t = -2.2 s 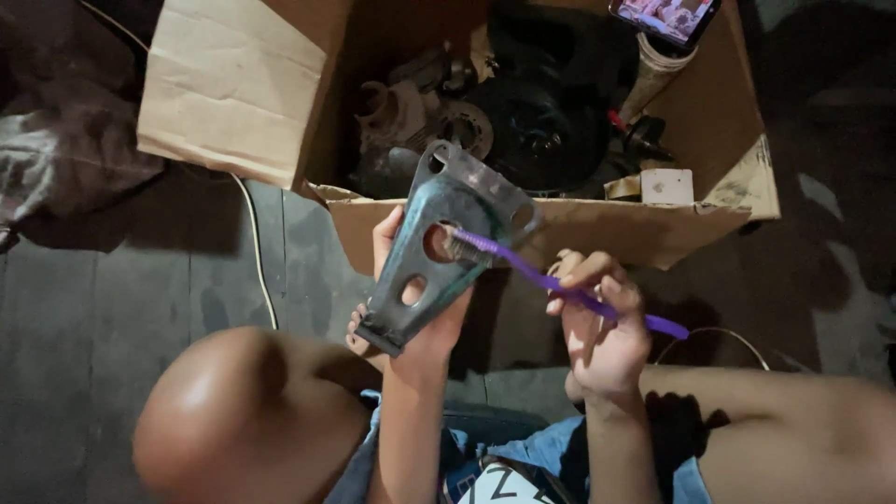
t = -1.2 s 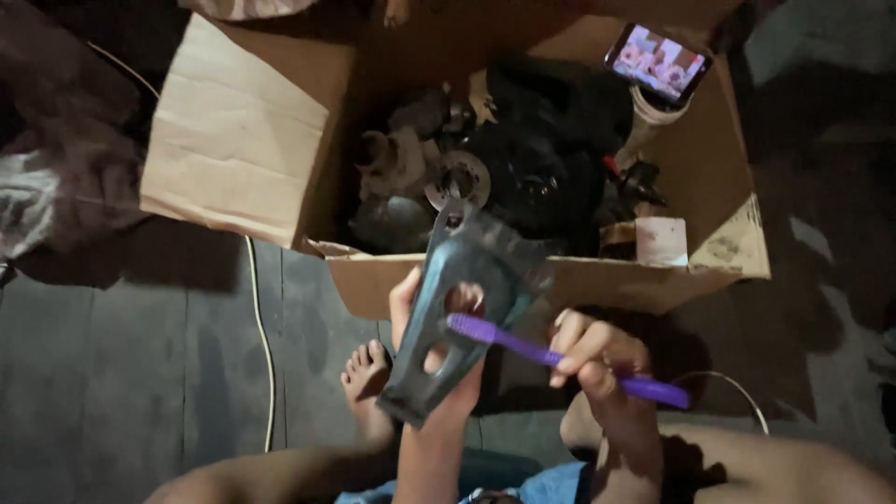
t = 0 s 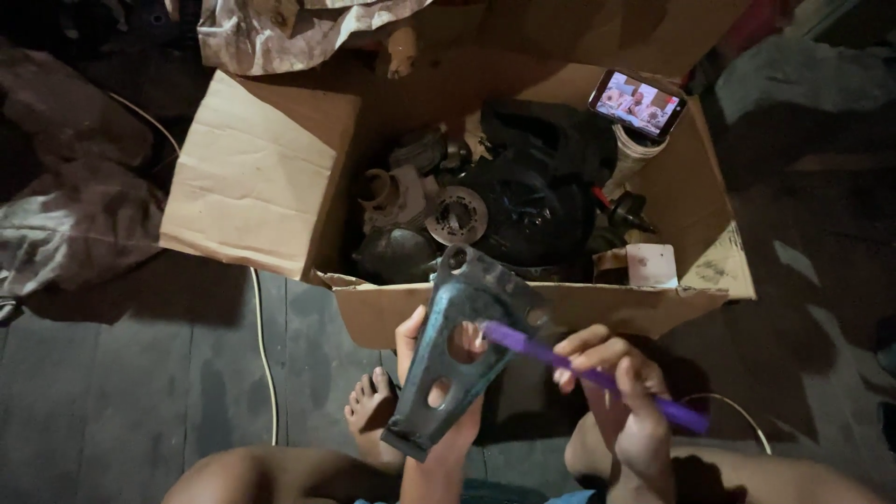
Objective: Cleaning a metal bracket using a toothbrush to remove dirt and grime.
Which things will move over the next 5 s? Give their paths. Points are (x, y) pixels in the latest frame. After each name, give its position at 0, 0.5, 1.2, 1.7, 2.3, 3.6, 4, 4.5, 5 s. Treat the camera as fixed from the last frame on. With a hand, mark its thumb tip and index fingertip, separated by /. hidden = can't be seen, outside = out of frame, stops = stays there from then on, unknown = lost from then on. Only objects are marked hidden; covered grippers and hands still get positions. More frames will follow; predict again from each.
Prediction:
triangular metal bracket: (463, 349) (454, 349) (474, 367) (457, 372) (468, 358) (456, 360) (459, 360) (464, 360) (475, 361)
purple toothbrush: (594, 375) outside outside (568, 480) (587, 423) (609, 426) (626, 407) (604, 407) (595, 393)
left hand: (447, 373)/(433, 308) (476, 352)/(429, 323) (444, 399)/(425, 328) (445, 379)/(417, 317) (466, 379)/(436, 321) (433, 399)/(423, 324) (448, 385)/(426, 324) (439, 396)/(432, 320) (438, 329)/(472, 302)
right hand: (623, 363)/(576, 374) outside/(589, 442) outside/(587, 457) (605, 503)/outside (574, 424)/(588, 415) (576, 427)/(588, 418) (596, 400)/(608, 390) (576, 401)/(590, 398) (567, 385)/(578, 384)

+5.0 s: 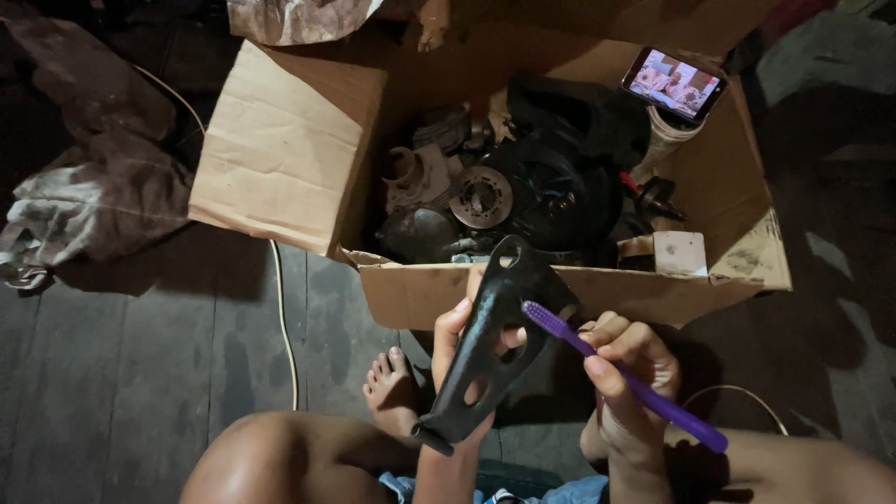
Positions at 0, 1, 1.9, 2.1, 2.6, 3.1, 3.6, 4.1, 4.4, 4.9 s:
triangular metal bracket: (497, 340) (492, 338) (501, 340) (503, 341) (490, 339) (492, 334) (493, 326) (484, 326) (481, 327) (483, 333)
purple toothbrush: (620, 375) (557, 429) (574, 439) (588, 437) (662, 402) (668, 391) (679, 383) (702, 371) (696, 367) (635, 386)
left hand: (461, 307)/(495, 281) (469, 359)/(470, 298) (477, 370)/(476, 299) (481, 370)/(476, 300) (481, 367)/(459, 293) (477, 366)/(472, 248) (451, 284)/(489, 229) (448, 287)/(478, 235) (448, 288)/(476, 237) (445, 302)/(479, 239)
right hand: (592, 366)/(603, 366) (525, 432)/(536, 423) (543, 437)/(546, 426) (553, 435)/(559, 423) (628, 389)/(644, 379) (638, 370)/(651, 366) (657, 360)/(667, 360) (692, 346)/(696, 354) (683, 345)/(685, 349) (619, 360)/(625, 359)

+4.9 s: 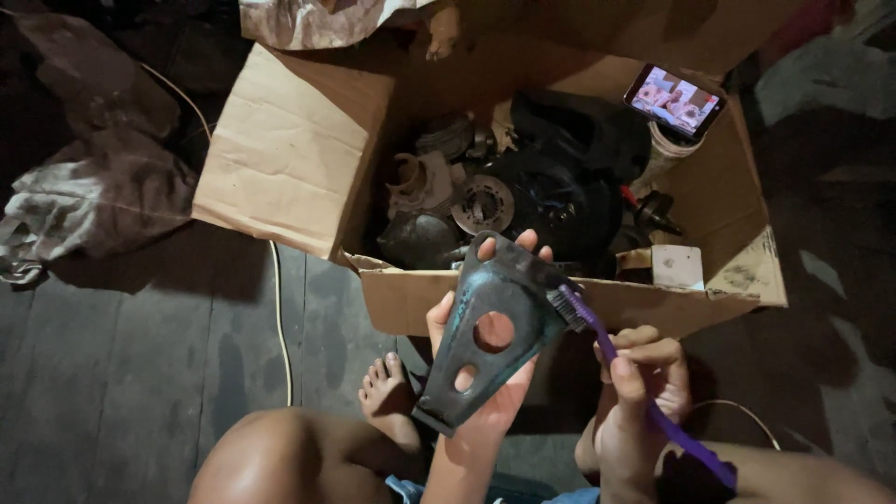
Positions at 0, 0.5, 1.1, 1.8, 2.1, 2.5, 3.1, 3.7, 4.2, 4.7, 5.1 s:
triangular metal bracket: (491, 332) (496, 329) (490, 332) (524, 324) (523, 325) (528, 324) (538, 325) (530, 328) (497, 301) stops
purple toothbrush: (638, 392) (639, 386) (660, 411) (602, 372) (598, 368) (601, 373) (608, 387) (604, 395) (675, 368) (660, 367) (625, 359)
left hand: (455, 300)/(490, 240) (458, 292)/(491, 240) (451, 297)/(477, 247) (484, 293)/(493, 233) (480, 297)/(495, 234) (489, 292)/(507, 231) (503, 288)/(522, 231) (464, 299)/(525, 261) (449, 269)/(473, 212) stops
right hand: (623, 365)/(628, 365) (621, 357)/(623, 356) (677, 363)/(622, 322) (537, 370)/(570, 325) (535, 370)/(564, 327) (536, 374)/(570, 329) (543, 380)/(580, 334) (543, 382)/(575, 331) (719, 399)/(684, 337) (645, 370)/(655, 344) (625, 368)/(616, 338)

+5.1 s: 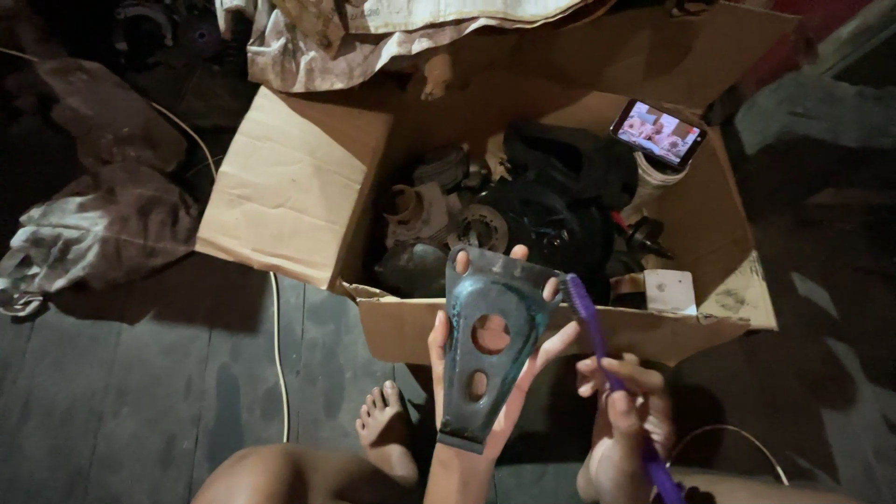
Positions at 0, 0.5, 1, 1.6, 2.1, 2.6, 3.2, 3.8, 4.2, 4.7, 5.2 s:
purple toothbrush: (617, 388) (616, 383) (611, 383) (612, 384) (617, 393) (599, 385) (608, 415) (589, 451) (567, 444) (598, 418) (638, 387)
left hand: (440, 310)/(459, 254) (446, 306)/(465, 253) (452, 307)/(470, 255) (459, 311)/(472, 256) (466, 309)/(472, 253) (461, 307)/(473, 255) (450, 309)/(466, 254) (453, 311)/(471, 255) (448, 314)/(463, 256) (451, 321)/(486, 285) (455, 315)/(473, 256)
right hand: (618, 397)/(607, 367) (605, 382)/(595, 352) (602, 381)/(588, 350) (607, 380)/(590, 350) (620, 387)/(599, 361) (597, 380)/(572, 357) (651, 402)/(580, 402) (609, 436)/(564, 453) (578, 415)/(550, 449) (633, 389)/(597, 416) (678, 363)/(642, 388)

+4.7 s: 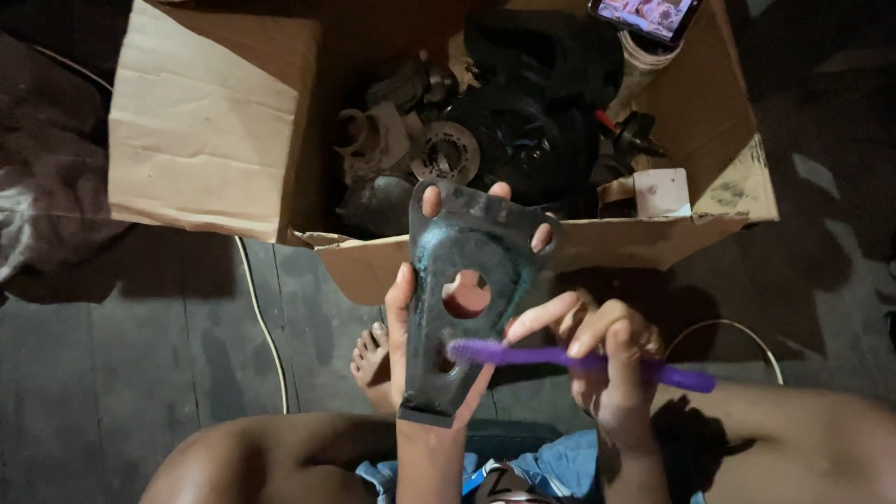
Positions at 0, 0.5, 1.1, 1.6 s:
purple toothbrush: (581, 361) (625, 323) (593, 374) (628, 330)
left hand: (408, 271)/(447, 224) (407, 266)/(427, 192) (408, 262)/(428, 188) (415, 262)/(447, 190)
right hand: (618, 328)/(581, 358) (670, 293)/(629, 324) (625, 325)/(592, 376) (671, 296)/(634, 334)

